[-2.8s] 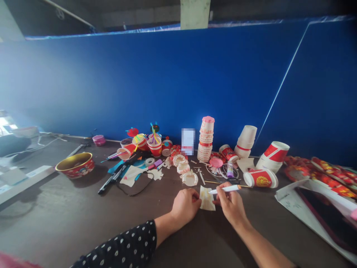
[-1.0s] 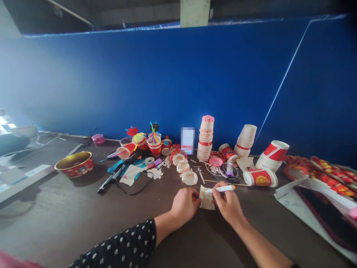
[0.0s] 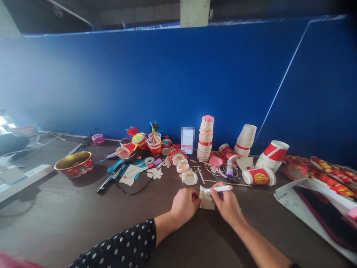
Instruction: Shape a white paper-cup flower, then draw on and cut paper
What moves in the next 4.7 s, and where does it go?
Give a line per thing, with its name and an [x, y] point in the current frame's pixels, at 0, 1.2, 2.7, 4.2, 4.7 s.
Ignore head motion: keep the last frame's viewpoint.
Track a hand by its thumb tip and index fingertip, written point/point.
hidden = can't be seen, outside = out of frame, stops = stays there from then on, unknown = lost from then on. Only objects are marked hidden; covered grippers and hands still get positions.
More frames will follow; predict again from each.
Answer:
right hand: [211, 189]/[213, 192] [215, 188]/[217, 193] [212, 193]/[214, 198] stops

